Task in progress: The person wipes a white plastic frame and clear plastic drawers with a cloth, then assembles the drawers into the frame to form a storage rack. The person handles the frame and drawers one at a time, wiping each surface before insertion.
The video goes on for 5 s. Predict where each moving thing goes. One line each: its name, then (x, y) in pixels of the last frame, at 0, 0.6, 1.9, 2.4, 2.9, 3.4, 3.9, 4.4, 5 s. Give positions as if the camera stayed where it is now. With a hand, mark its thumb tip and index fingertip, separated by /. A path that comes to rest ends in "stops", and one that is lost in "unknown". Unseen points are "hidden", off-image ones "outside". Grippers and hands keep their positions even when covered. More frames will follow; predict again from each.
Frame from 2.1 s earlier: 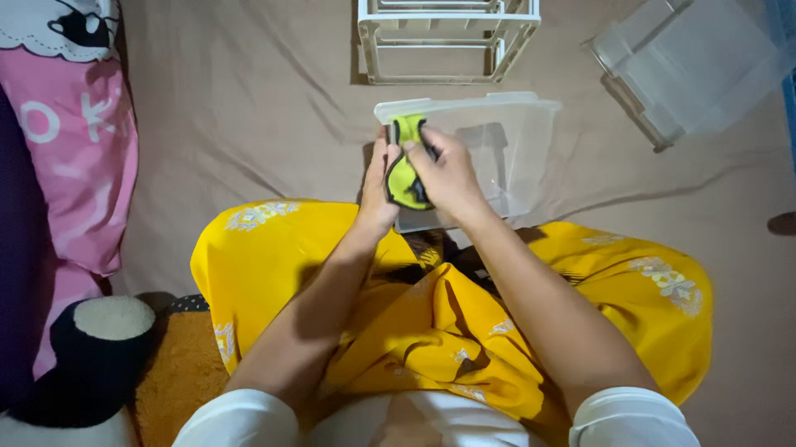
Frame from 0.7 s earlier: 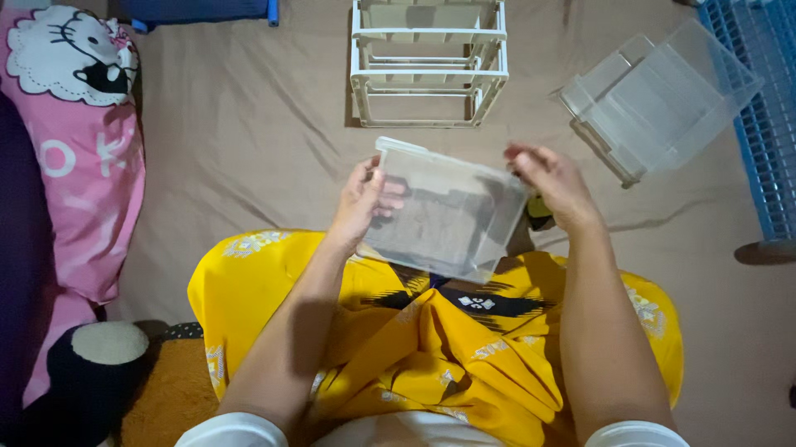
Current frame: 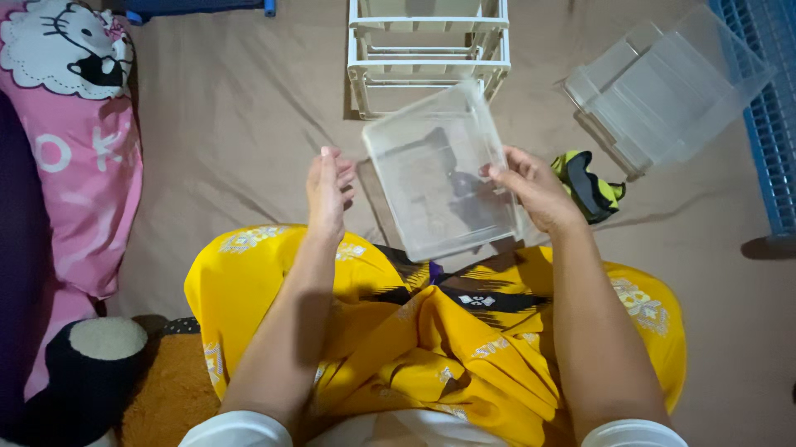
clear plastic drawer: (443, 171) (518, 124) (564, 131) (568, 138) (532, 156) (520, 162) (513, 167) (508, 167) (499, 161)
white plastic rack frame: (427, 45) (427, 45) (428, 77) (393, 77) (368, 84) (386, 88) (404, 83) (404, 82) (410, 80)
left hand: (327, 151)/(340, 152) (351, 54)/(345, 53) (382, 149)/(370, 130) (383, 150)/(377, 133) (392, 163)/(385, 149) (401, 172)/(394, 154) (407, 175)/(398, 156) (411, 184)/(398, 157) (413, 184)/(401, 157)
right hand: (490, 172)/(484, 154) (568, 161)/(545, 132) (609, 180)/(579, 155) (610, 185)/(583, 164) (595, 178)/(565, 173) (579, 172)/(564, 172) (556, 169)/(539, 173) (548, 170)/(539, 176) (517, 161)/(521, 184)

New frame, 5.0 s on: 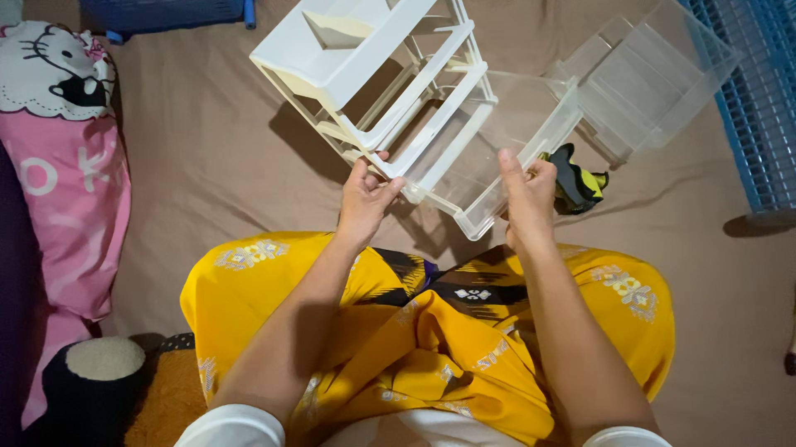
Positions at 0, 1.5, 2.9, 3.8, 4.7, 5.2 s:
clear plastic drawer: (485, 151) (437, 127) (418, 135) (394, 80) (395, 66) (395, 66)
white plastic rack frame: (374, 77) (370, 82) (402, 62) (389, 31) stops
clear plastic drawer: (662, 75) (662, 75) (662, 75) (662, 75) (707, 63) (621, 34)
left hand: (399, 181)/(386, 154) (410, 183)/(383, 159) (350, 137)/(332, 99) (334, 95)/(312, 68) (416, 136)/(419, 145) (396, 163)/(401, 159)
right hand: (503, 151)/(510, 173) (435, 135)/(476, 135) (425, 155)/(417, 169) (467, 113)/(480, 87) (625, 136)/(639, 119) (565, 122)/(555, 119)

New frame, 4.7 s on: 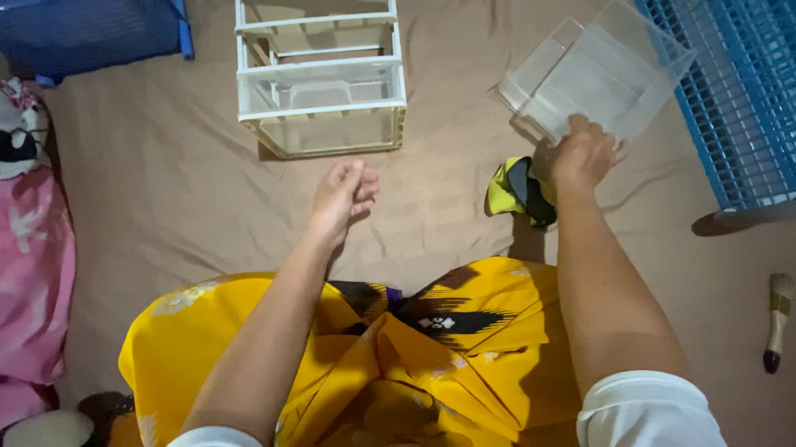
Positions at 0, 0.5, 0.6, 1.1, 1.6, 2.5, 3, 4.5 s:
yellow-green and black cloth: (520, 191) (520, 191) (520, 191) (520, 191) (520, 191) (491, 183) (485, 183) (401, 183)
clear plastic drawer: (323, 104) (323, 104) (323, 104) (323, 104) (320, 84) (315, 110) stops
white plastic rack frame: (320, 62) (320, 62) (320, 62) (320, 62) (321, 54) (316, 112) stops
clear plastic drawer: (609, 77) (502, 61) (410, 96) (298, 175) (315, 208) (356, 193) (365, 212) (376, 212)
left hand: (359, 160)/(365, 168) (341, 188)/(348, 183) (330, 191)/(335, 175) (277, 192)/(279, 177) (284, 211)/(298, 201) (323, 214)/(330, 212) (316, 200)/(320, 213) (356, 227)/(334, 193)
right hand: (559, 145)/(569, 128) (494, 138)/(484, 135) (452, 167)/(447, 170) (420, 188)/(409, 172) (395, 108)/(402, 50) (483, 179)/(514, 148) (485, 168)/(496, 153) (419, 196)/(422, 179)

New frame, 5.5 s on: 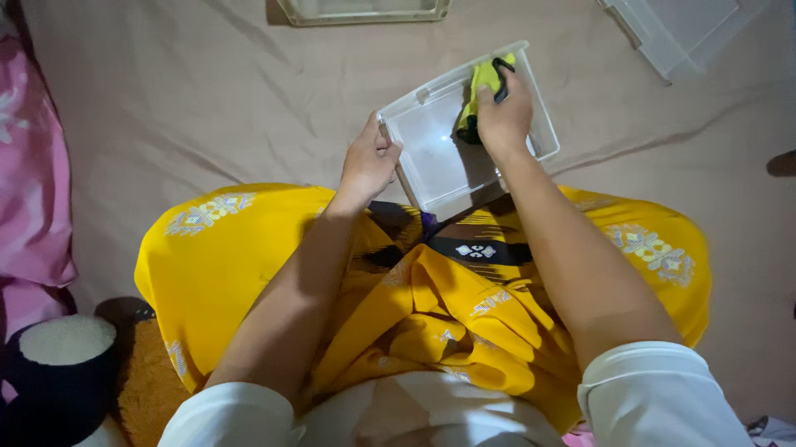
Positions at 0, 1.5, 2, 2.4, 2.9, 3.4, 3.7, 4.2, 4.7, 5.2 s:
yellow-green and black cloth: (484, 96) (462, 84) (471, 81) (420, 116) (421, 142) (439, 108) (443, 108) (483, 79) (400, 149) (406, 150)
clear plastic drawer: (468, 130) (472, 122) (471, 119) (473, 123) (475, 124) (472, 123) (473, 126) (467, 124) (453, 116) (453, 102)
left hand: (398, 144)/(386, 109) (404, 146)/(381, 110) (399, 144)/(373, 110) (389, 145)/(378, 109) (387, 151)/(376, 109) (405, 150)/(376, 112) (412, 153)/(377, 116) (415, 159)/(388, 117) (392, 135)/(371, 95) (393, 134)/(387, 106)
right hand: (480, 86)/(493, 65) (451, 105)/(469, 68) (462, 111)/(470, 83) (422, 145)/(421, 115) (415, 128)/(406, 118) (448, 135)/(446, 111) (452, 128)/(443, 110) (477, 105)/(489, 77) (417, 166)/(394, 142) (406, 156)/(396, 134)

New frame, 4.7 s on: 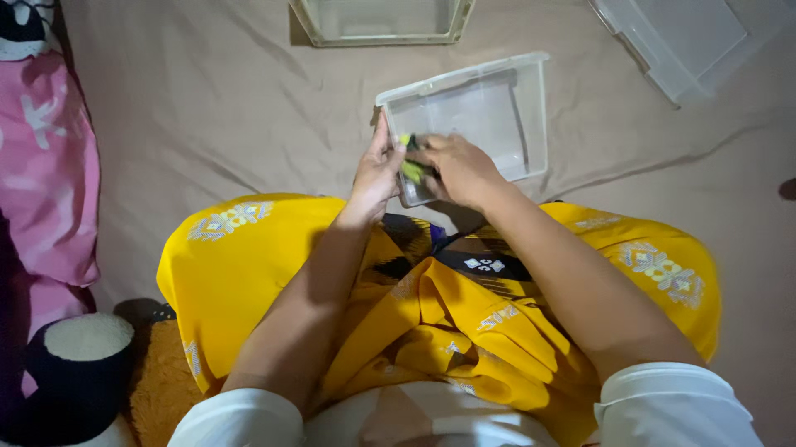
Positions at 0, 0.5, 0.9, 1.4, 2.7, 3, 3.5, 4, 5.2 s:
yellow-green and black cloth: (414, 160) (420, 161) (418, 148) (466, 134) (517, 70) (501, 146) (433, 169) (427, 176) (426, 140)
clear plastic drawer: (465, 129) (466, 116) (476, 119) (456, 107) (476, 117) (481, 118) (475, 116) (472, 112) (477, 131)
left hand: (405, 146)/(386, 107) (406, 145)/(400, 118) (403, 138)/(401, 111) (388, 130)/(380, 113) (424, 162)/(399, 106) (425, 161)/(401, 108) (419, 156)/(398, 119) (419, 154)/(396, 117) (419, 157)/(405, 127)
right hand: (428, 177)/(407, 153) (418, 167)/(409, 145) (415, 133)/(411, 112) (462, 145)/(474, 136) (511, 102)/(521, 70) (513, 149)/(517, 145) (439, 172)/(432, 158) (424, 179)/(425, 170) (434, 147)/(430, 120)

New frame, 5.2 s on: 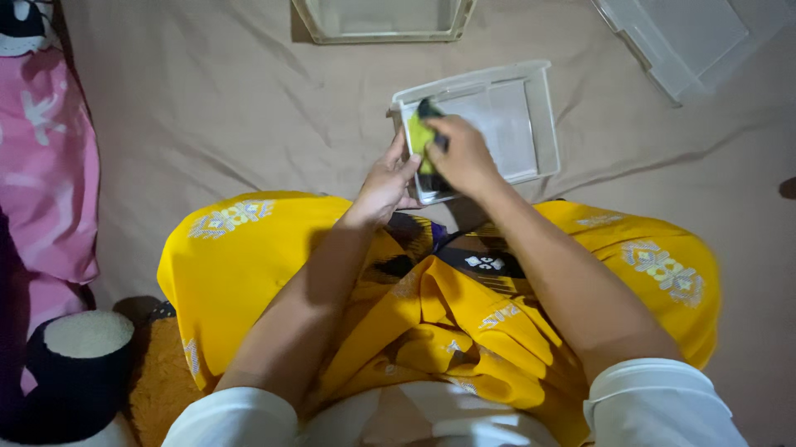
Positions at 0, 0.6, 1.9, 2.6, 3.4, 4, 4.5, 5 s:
yellow-green and black cloth: (425, 140) (431, 138) (496, 93) (511, 83) (496, 92) (410, 178) (474, 159) (450, 160)
clear plastic drawer: (476, 132) (484, 119) (468, 120) (475, 130) (459, 132) (465, 125) (447, 124) (427, 103)
left hand: (419, 157)/(404, 127) (407, 142)/(399, 114) (412, 149)/(391, 115) (428, 164)/(404, 112) (411, 173)/(392, 127) (414, 169)/(393, 121) (394, 155)/(371, 119) (401, 153)/(363, 115)
right hand: (434, 147)/(430, 120) (435, 139)/(424, 113) (490, 117)/(498, 96) (502, 100)/(514, 78) (497, 116)/(492, 102) (416, 181)/(416, 174) (480, 176)/(481, 163) (445, 157)/(453, 143)

